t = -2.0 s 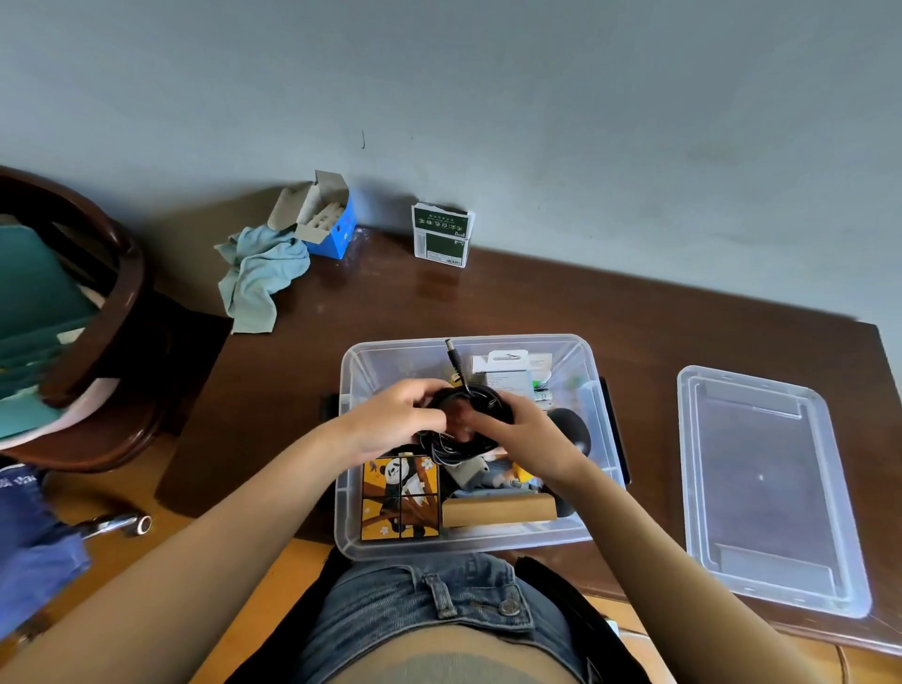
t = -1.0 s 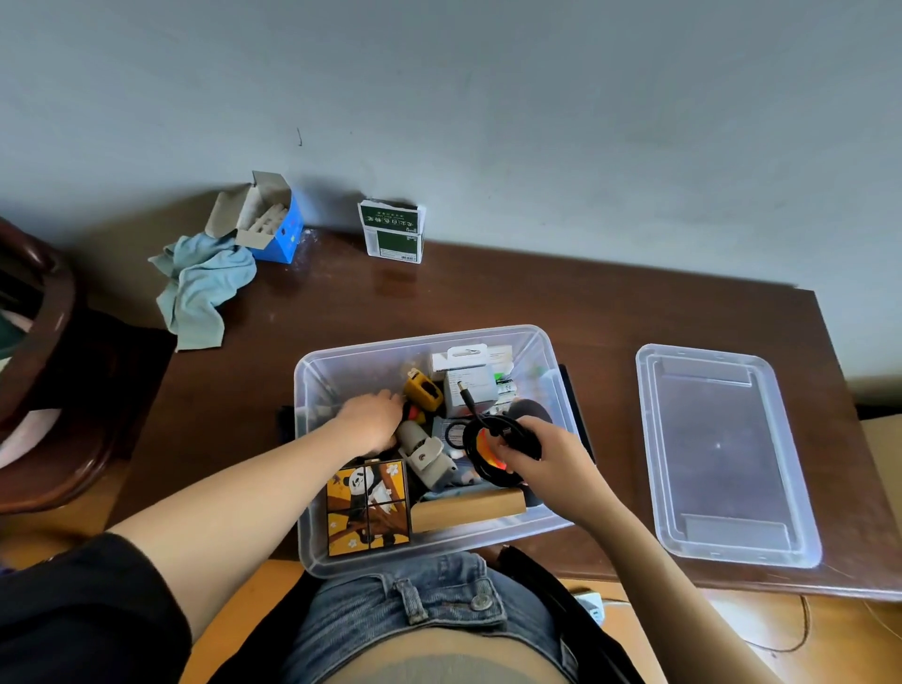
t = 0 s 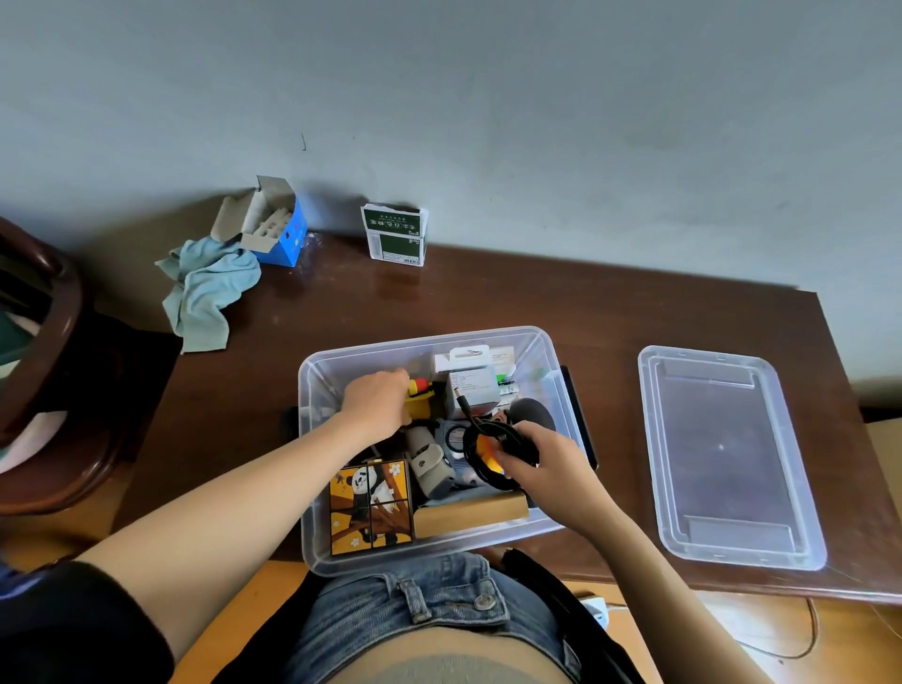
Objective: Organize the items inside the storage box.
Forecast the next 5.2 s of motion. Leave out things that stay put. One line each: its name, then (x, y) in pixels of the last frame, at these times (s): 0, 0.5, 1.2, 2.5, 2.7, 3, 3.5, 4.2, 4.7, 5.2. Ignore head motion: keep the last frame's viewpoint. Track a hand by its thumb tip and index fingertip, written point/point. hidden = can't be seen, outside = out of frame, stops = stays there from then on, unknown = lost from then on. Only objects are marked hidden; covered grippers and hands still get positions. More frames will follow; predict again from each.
large coiled black cable: (499, 453) (494, 455) (481, 450) (528, 443) (528, 447) (526, 429) (521, 420) (510, 412) stops
blue wet wipes packet: hidden hidden hidden (464, 466) (470, 469) (440, 442) (391, 403) (359, 399) (382, 401) (393, 383)
blue wet wipes packet: hidden hidden hidden hidden hidden (457, 488) (457, 488) (439, 488) (471, 383) (436, 380)
yellow tape measure: (417, 405) (411, 401) (378, 440) (352, 408) stops
yellow glue stick with red cap: (416, 386) (393, 388) (395, 413) (410, 399) (410, 399) (410, 399) (410, 399) (410, 399) hidden hidden
left hand: (408, 411)/(396, 394) (417, 421)/(389, 410) (353, 426)/(367, 396) (462, 454)/(453, 434) (464, 452)/(451, 443) (452, 420)/(440, 407) (372, 393)/(367, 362) (334, 388)/(339, 363) (356, 387)/(355, 374) (397, 391)/(426, 391)
right hand: (492, 447)/(501, 457) (484, 450)/(494, 457) (474, 450)/(480, 450) (538, 442)/(531, 425) (543, 444)/(528, 426) (536, 428)/(535, 419) (548, 411)/(537, 383) (451, 464)/(448, 455) (489, 364)/(480, 381) (457, 384)/(434, 390)

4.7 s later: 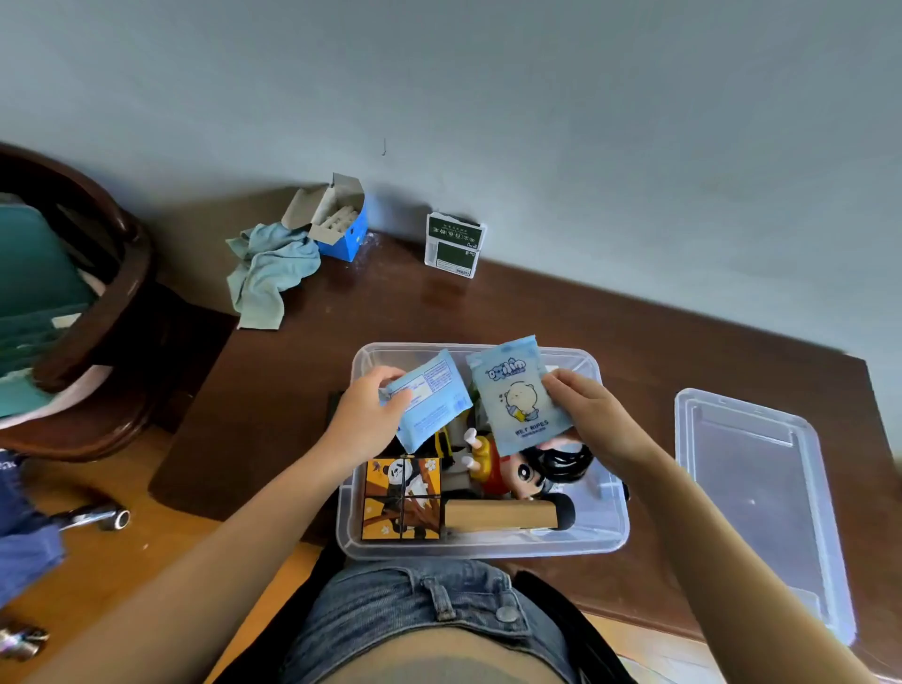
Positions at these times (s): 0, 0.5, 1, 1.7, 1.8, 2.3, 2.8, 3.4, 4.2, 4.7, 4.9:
blue wet wipes packet: (428, 399) (445, 383) (437, 410) (428, 394) (428, 392) (362, 328) (341, 326) (367, 327) (410, 428) (404, 428) (403, 432)
blue wet wipes packet: (519, 395) (485, 386) (489, 413) (484, 420) (473, 428) (379, 370) (365, 354) (378, 352) (416, 433) (405, 434) (403, 437)
yellow utility knife: (444, 446) hidden hidden hidden hidden (434, 422) hidden hidden hidden hidden hidden
small black cable bundle with white tie: hidden hidden hidden hidden hidden (408, 438) (415, 437) (423, 435) (446, 449) (448, 441) (458, 447)
left hand: (407, 382)/(406, 370) (451, 391)/(474, 396) (444, 399)/(439, 361) (440, 398)/(443, 388) (437, 387)/(449, 392) (375, 363)/(363, 322) (364, 349)/(347, 309) (375, 351)/(367, 307) (395, 409)/(409, 375) (385, 404)/(392, 410) (387, 405)/(390, 416)
right hand: (540, 379)/(528, 394) (505, 394)/(481, 396) (514, 409)/(504, 423) (506, 383)/(505, 394) (492, 386)/(493, 401) (451, 391)/(433, 393) (406, 438)/(387, 399) (416, 443)/(410, 421) (444, 456)/(428, 431) (446, 466)/(461, 452) (449, 410)/(455, 419)

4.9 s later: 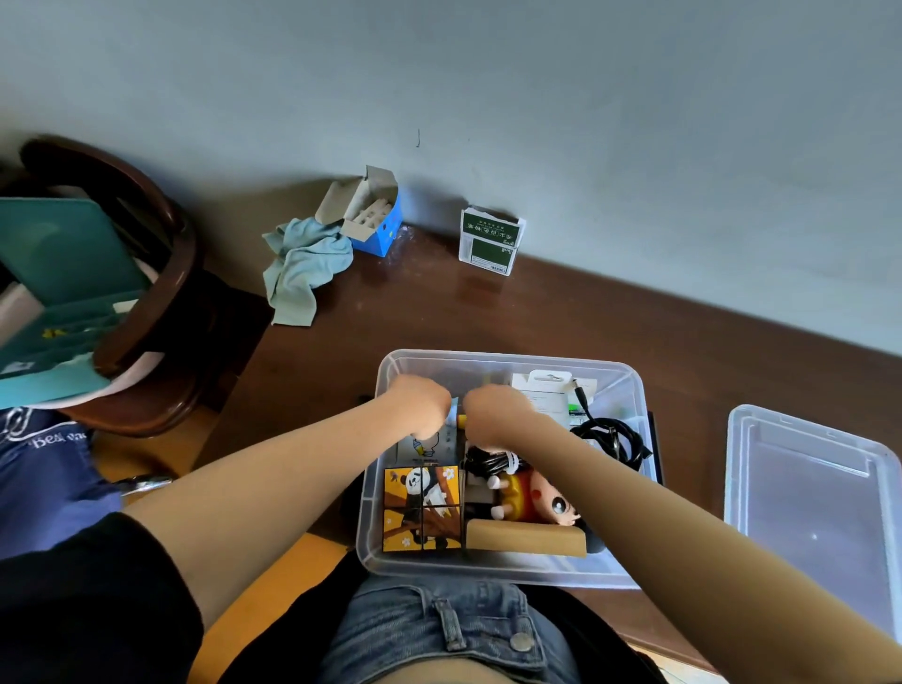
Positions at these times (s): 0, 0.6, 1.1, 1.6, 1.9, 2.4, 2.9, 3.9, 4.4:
large coiled black cable: (612, 443) (612, 443) (612, 443) (612, 443) (612, 443) (601, 455) (603, 452) (593, 462) (593, 451)
blue wet wipes packet: (428, 440) (430, 439) (435, 395) stops
blue wet wipes packet: (428, 446) (424, 439) (442, 412) (434, 411) (435, 453) stops
small black cable bundle with white tie: (489, 461) (489, 461) (489, 461) (489, 461) (487, 460) (495, 461) (511, 466) hidden hidden
left hand: (413, 411)/(416, 423) (422, 408)/(421, 413) (419, 411)/(425, 404) (436, 437)/(434, 442) (473, 431)/(475, 422) (495, 453)/(489, 443) (508, 475)/(503, 470) (545, 462)/(542, 466) (529, 437)/(533, 449)
right hand: (477, 421)/(482, 430) (491, 412)/(482, 410) (488, 420)/(478, 408) (485, 428)/(476, 397) (572, 423)/(534, 403) (603, 493)/(587, 497) (603, 490)/(592, 470) (626, 465)/(607, 464) (585, 449)/(598, 484)

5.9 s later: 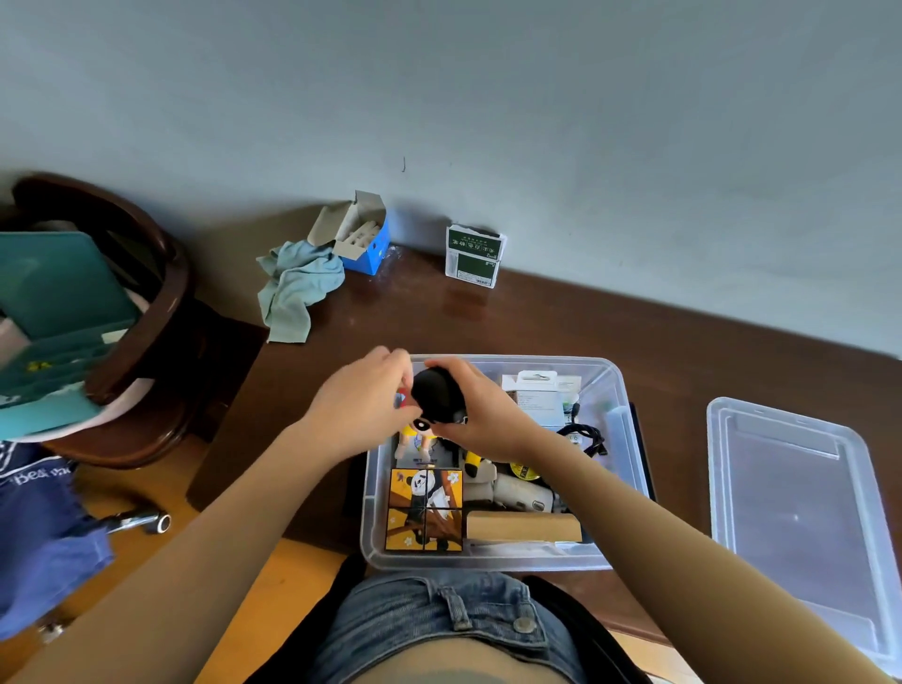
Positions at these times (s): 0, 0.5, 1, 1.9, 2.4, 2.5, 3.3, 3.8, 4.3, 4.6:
large coiled black cable: (578, 441) (578, 441) (578, 441) (578, 441) (578, 441) (578, 441) (578, 441) (578, 441) (629, 450) (628, 448)
cartoon boy figurine: (435, 402) (437, 410) (432, 400) (435, 413) (433, 404) (433, 404) (482, 377) stops
clear plastic storage box: (503, 461) (503, 461) (503, 461) (503, 461) (503, 461) (503, 461) (506, 447) (541, 441) (550, 442) (550, 442)
yellow tape measure: (478, 461) hidden hidden (546, 461) stops
small black cable bundle with white tie: hidden hidden hidden hidden hidden hidden (529, 460) (529, 460) (554, 465) (548, 471)
left hand: (421, 401)/(411, 384) (445, 432)/(460, 342) (436, 414)/(445, 358) (433, 412)/(448, 380) (433, 408)/(435, 369) (434, 407)/(429, 374) (399, 362)/(394, 334) (444, 343)/(440, 318) (549, 445)/(551, 425) (558, 472)/(539, 444)
right hand: (427, 427)/(424, 364) (439, 433)/(429, 372) (459, 436)/(449, 410) (487, 454)/(481, 434) (451, 418)/(437, 426) (449, 417)/(437, 424) (630, 423)/(632, 380) (669, 454)/(681, 386) (637, 462)/(615, 461) (647, 465)/(619, 463)

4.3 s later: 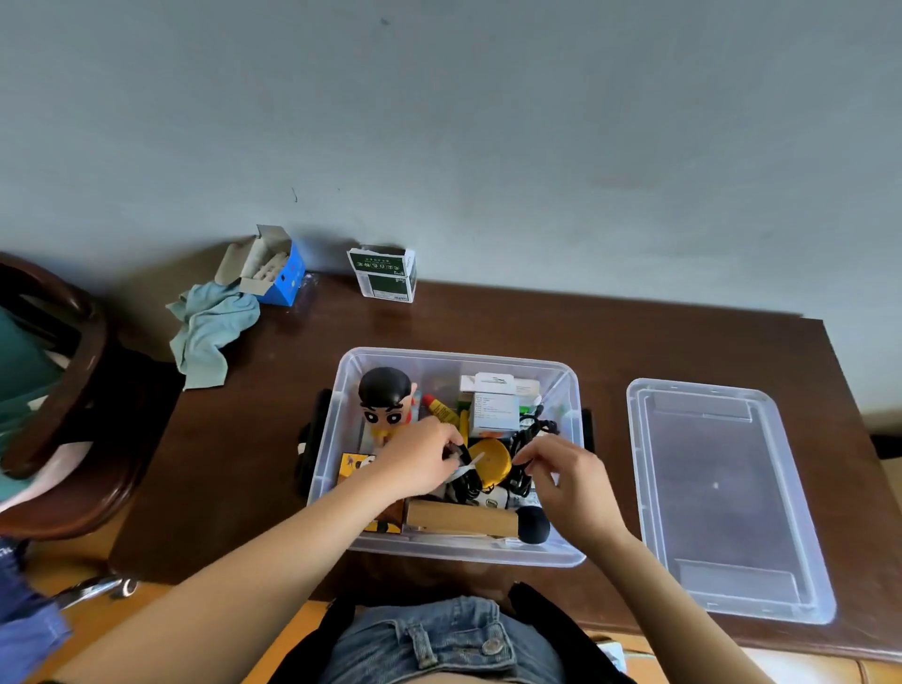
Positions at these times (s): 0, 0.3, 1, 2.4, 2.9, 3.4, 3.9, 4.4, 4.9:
large coiled black cable: (530, 450) (533, 447) (527, 432) (438, 470) (351, 467) (364, 470) (355, 451) stops
yellow tape measure: (489, 461) (489, 461) (489, 461) hidden (478, 462) (473, 469) (535, 525) (510, 485) (510, 485)
gray handheld mini fan: (359, 501) (359, 501) (359, 501) (359, 501) (359, 501) (359, 501) (430, 480) (442, 467) (442, 463)
small black cable bundle with white tie: (464, 475) (464, 480) (436, 425) (349, 510) stops
left hand: (461, 455)/(465, 434) (477, 479)/(461, 452) (429, 413)/(439, 400) (461, 454)/(467, 410) (389, 422)/(373, 397) (400, 422)/(395, 397) (441, 448)/(434, 444) (461, 464)/(431, 426) (464, 458)/(449, 441)
right hand: (538, 460)/(516, 463) (550, 462)/(523, 463) (524, 444)/(542, 418) (454, 462)/(473, 470) (493, 457)/(499, 473) (463, 494)/(474, 438) (519, 489)/(520, 491) (490, 494)/(469, 440) (466, 489)/(464, 453)

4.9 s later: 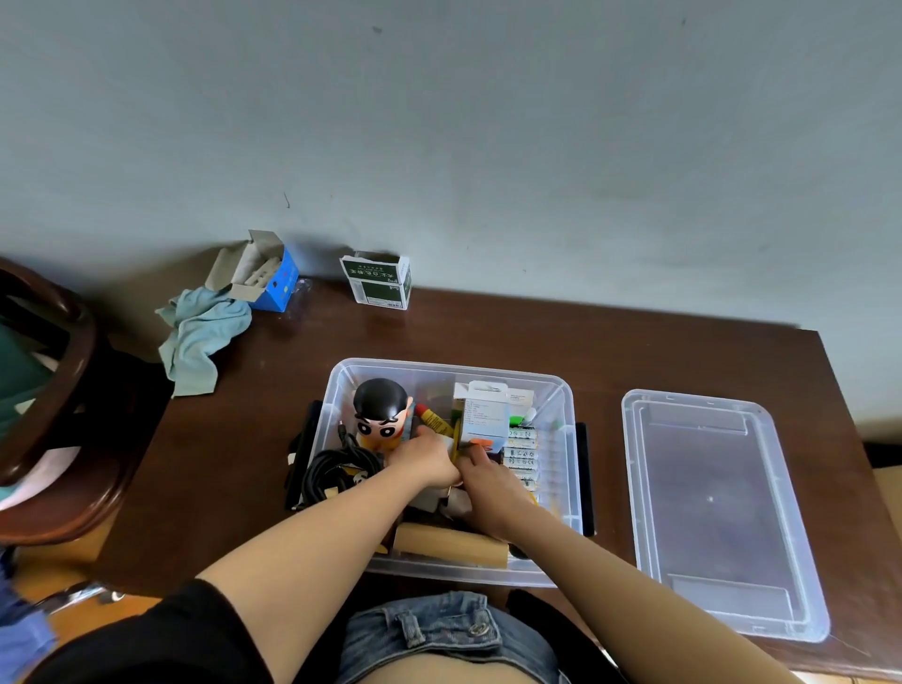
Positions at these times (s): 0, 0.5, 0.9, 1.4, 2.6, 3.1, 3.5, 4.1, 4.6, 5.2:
yellow utility knife: (455, 443) (444, 437) (433, 431) (428, 427) hidden (397, 457) stops
gray handheld mini fan: (434, 477) (444, 427) (426, 422) (418, 417) (479, 469) (482, 460) (490, 461) stops
white charger with cord: (457, 502) (457, 502) (447, 502) hidden (463, 507) (463, 507) (463, 507) (463, 507) (468, 510) (480, 502)
left hand: (457, 470)/(443, 451) (457, 451)/(436, 398) (430, 453)/(432, 396) (422, 450)/(428, 391) (465, 458)/(468, 450) (480, 473)/(490, 441) (494, 456)/(485, 451) (446, 475)/(450, 486) (442, 492)/(449, 475) (474, 485)/(448, 500)
right hand: (459, 502)/(457, 464) (464, 503)/(460, 446) (435, 509)/(440, 444) (411, 493)/(413, 466) (484, 456)/(500, 463) (482, 468)/(498, 457) (509, 494)/(515, 465) (529, 486)/(526, 448) (542, 504)/(529, 511) (532, 491)/(525, 502)

